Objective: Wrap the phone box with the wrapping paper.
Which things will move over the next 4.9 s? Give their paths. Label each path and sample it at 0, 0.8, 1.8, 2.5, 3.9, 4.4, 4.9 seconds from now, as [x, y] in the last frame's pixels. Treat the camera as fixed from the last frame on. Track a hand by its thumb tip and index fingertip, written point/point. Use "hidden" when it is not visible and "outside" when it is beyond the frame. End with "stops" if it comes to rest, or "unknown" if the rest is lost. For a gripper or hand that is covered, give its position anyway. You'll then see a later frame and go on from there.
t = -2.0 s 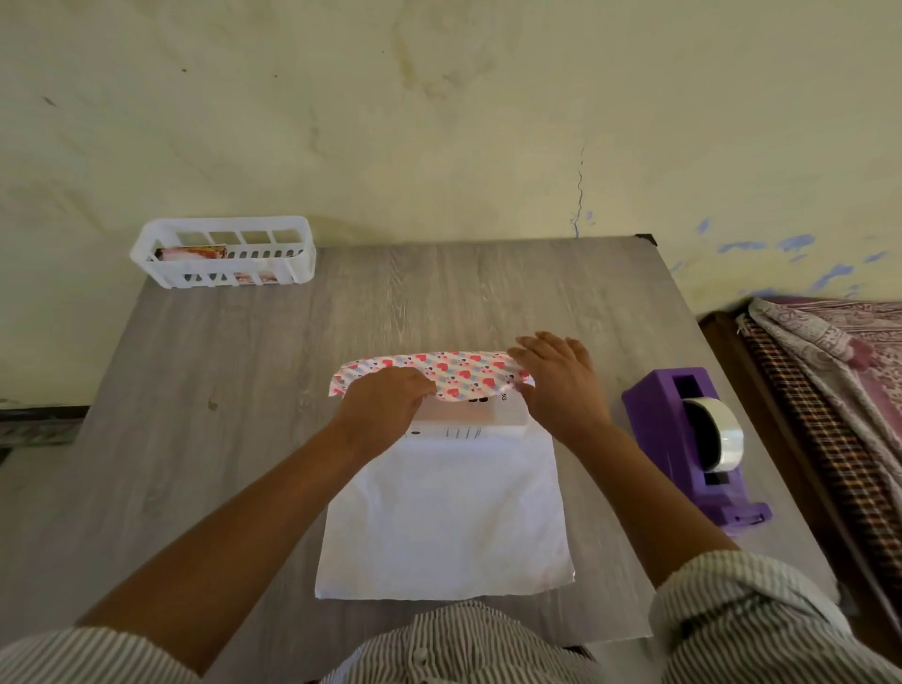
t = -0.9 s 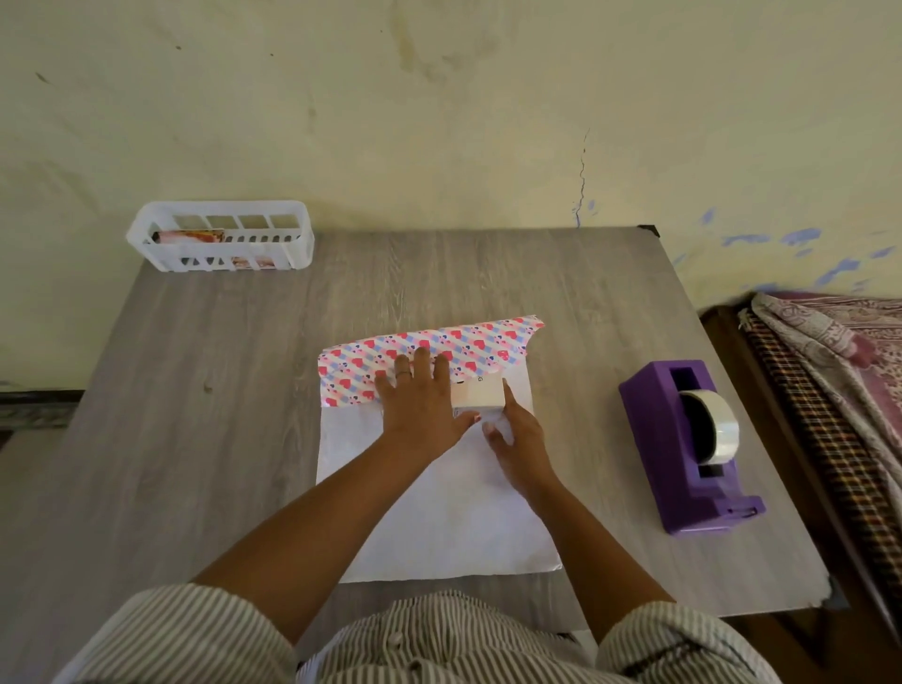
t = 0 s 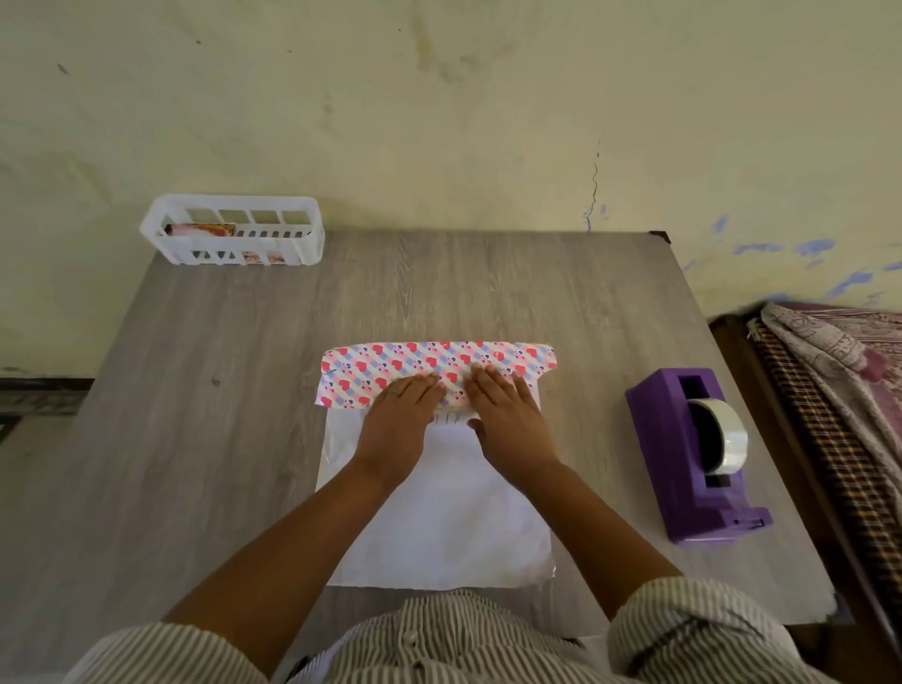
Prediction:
heart-patterned wrapping paper: [441, 454] [435, 461] [446, 469] [451, 471] [394, 454] [395, 459] [393, 462]
white phone box: [448, 415] [476, 420] [476, 469] stops
purple tape dispenser: [693, 454] [693, 454] [693, 454] [685, 450] [599, 384] stops
left hand: [433, 419]/[437, 384] [452, 417]/[481, 373] [445, 441]/[475, 393] [470, 422]/[489, 380] [464, 460]/[481, 391] [462, 462]/[480, 390] [460, 467]/[479, 392]
right hand: [472, 416]/[470, 367] [502, 463]/[527, 425] [576, 462]/[609, 411] [683, 509]/[732, 491] [625, 408]/[628, 406] [623, 430]/[638, 416] [615, 442]/[613, 449]

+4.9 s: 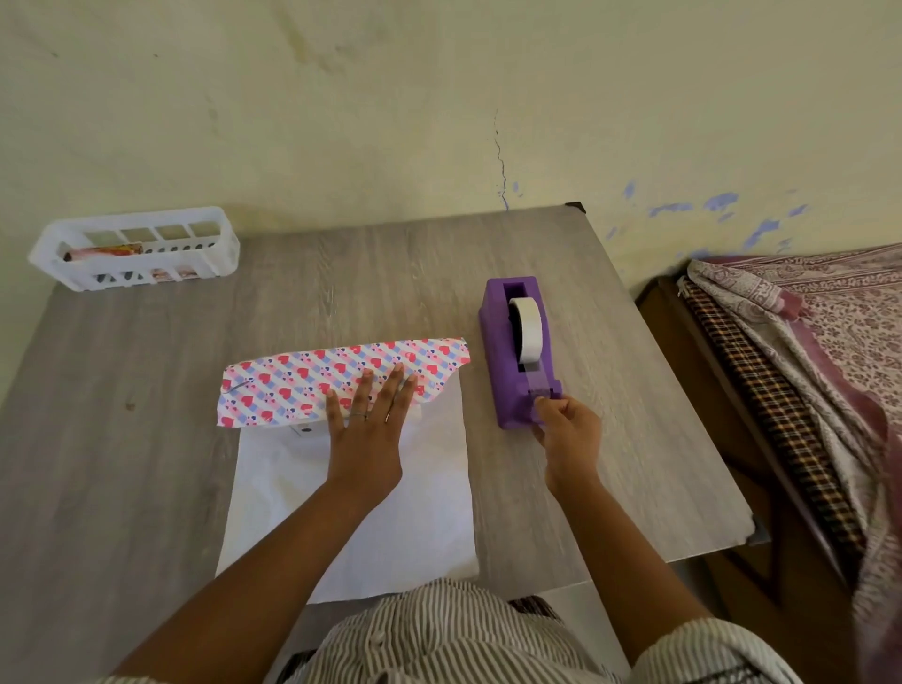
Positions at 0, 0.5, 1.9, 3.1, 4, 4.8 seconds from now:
heart-patterned wrapping paper: [321, 458] [360, 474] [331, 470] [333, 469] [373, 470] [380, 470]
piece of clear tape: hidden [503, 397] [362, 420] [367, 408] hidden hidden
left hand: [396, 454]/[401, 376] [373, 419]/[381, 352] [345, 422]/[343, 355] [345, 423]/[348, 359] [399, 405]/[406, 374] [393, 422]/[397, 393]
right hand: [535, 405]/[533, 412] [494, 403]/[490, 400] [358, 416]/[373, 424] [371, 402]/[355, 453] [536, 373]/[541, 378] [554, 390]/[557, 387]

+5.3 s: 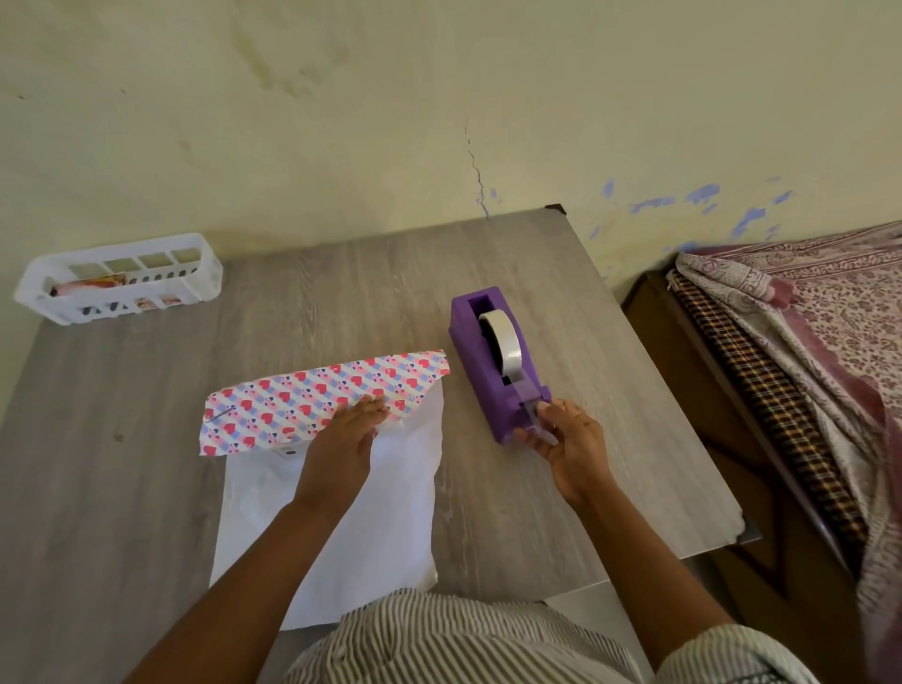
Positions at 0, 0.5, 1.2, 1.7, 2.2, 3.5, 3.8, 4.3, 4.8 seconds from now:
heart-patterned wrapping paper: [364, 487] [368, 486] [357, 489] [351, 497] [357, 483] [327, 472] stops
piece of clear tape: hidden hidden [441, 389] [405, 417] [401, 425] hidden hidden hidden hidden
left hand: [376, 438]/[378, 410] [377, 437]/[379, 407] [379, 423]/[377, 389] [369, 420]/[372, 377] [379, 418]/[374, 373] [519, 412]/[507, 391] [509, 405]/[502, 388] stops
right hand: [537, 410]/[538, 407] [534, 410]/[533, 421] [432, 404]/[454, 340] [389, 407]/[444, 403] [392, 415]/[431, 395] [519, 387]/[526, 395] [528, 384]/[539, 387] [522, 414]/[529, 430] [542, 406]/[539, 411]

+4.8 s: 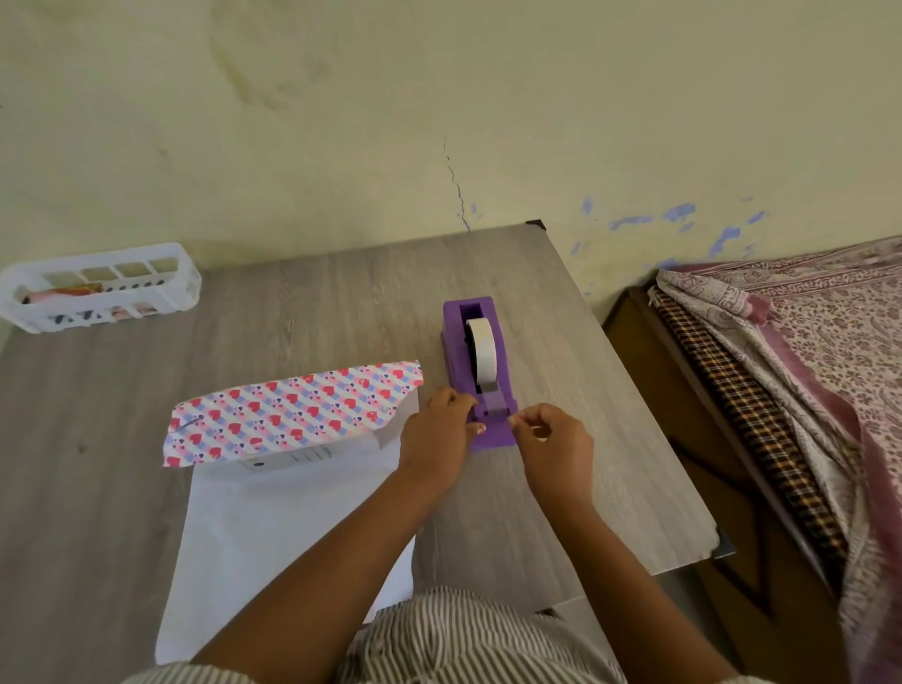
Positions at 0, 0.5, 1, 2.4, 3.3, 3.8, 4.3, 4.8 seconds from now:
heart-patterned wrapping paper: [293, 485] [298, 487] [272, 501] [296, 472] [292, 485] [304, 484] [299, 487] [311, 479]
piece of clear tape: [519, 420] [404, 413] [259, 477] [248, 452] hidden hidden hidden hidden
left hand: [483, 420]/[474, 394] [265, 439]/[268, 418] [241, 473]/[242, 449] [231, 459]/[218, 411] [221, 500]/[220, 451] [261, 460]/[237, 445] [253, 570]/[230, 472] [231, 625]/[248, 585]
right hand: [514, 417]/[510, 422] [386, 436]/[403, 394] [270, 462]/[269, 469] [252, 446]/[265, 464] [373, 504]/[369, 504] [390, 508]/[385, 511] [386, 583]/[380, 526] [455, 580]/[404, 548]

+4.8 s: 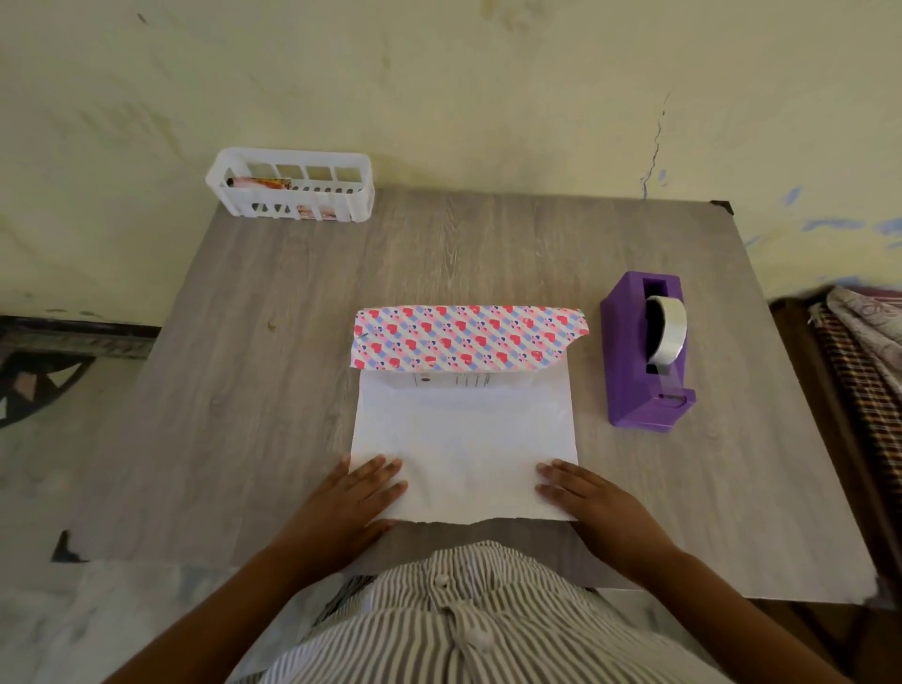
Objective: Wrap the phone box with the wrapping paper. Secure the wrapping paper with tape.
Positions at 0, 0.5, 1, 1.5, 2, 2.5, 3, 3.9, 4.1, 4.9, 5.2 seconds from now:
heart-patterned wrapping paper: [465, 409] [466, 423] [465, 386] [464, 375] [471, 378] [467, 375] [462, 378] [468, 375] [469, 376] [473, 377] [478, 379]
left hand: [391, 512]/[397, 483] [352, 511]/[362, 507] [352, 345]/[352, 345] [363, 326]/[367, 339] [381, 315]/[381, 328] [383, 316]/[381, 327] [384, 316]/[371, 301] [460, 371]/[460, 331] [460, 372]/[458, 336] [460, 371]/[462, 331] [473, 372]/[471, 330]
right hand: [579, 538]/[538, 495] [586, 542]/[557, 505] [573, 347]/[572, 360] [559, 326]/[559, 346] [569, 341]/[567, 362] [474, 379]/[483, 333] [445, 393]/[465, 338] [461, 374]/[475, 336] [473, 367]/[491, 331] [594, 366]/[592, 368] [501, 381]/[512, 352]

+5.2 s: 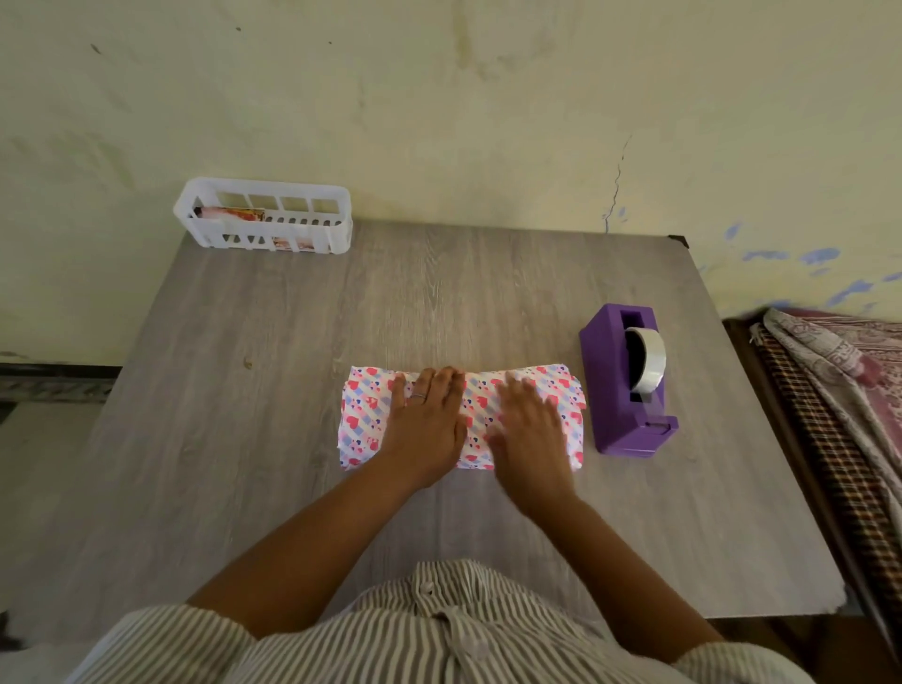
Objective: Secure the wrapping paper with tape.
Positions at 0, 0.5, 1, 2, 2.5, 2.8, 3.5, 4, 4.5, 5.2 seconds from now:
heart-patterned wrapping paper: [468, 417] [472, 415] [476, 418] [465, 424] [464, 415] [458, 421] [449, 426] [452, 427] [457, 427] [448, 414]
left hand: [465, 411]/[458, 368] [473, 407]/[467, 365] [470, 395]/[465, 368] [474, 384]/[467, 359] [464, 368]/[462, 357] [463, 369]/[459, 358] [386, 335]/[378, 334] [487, 432]/[473, 378] [482, 420]/[475, 373] [442, 418]/[436, 382]
right hand: [494, 420]/[501, 389] [465, 458]/[483, 382] [474, 453]/[471, 369] [492, 397]/[503, 365] [497, 359]/[501, 362] [490, 361]/[496, 361] [485, 373]/[488, 373] [519, 367]/[532, 372] [480, 456]/[485, 381] [478, 458]/[476, 386]

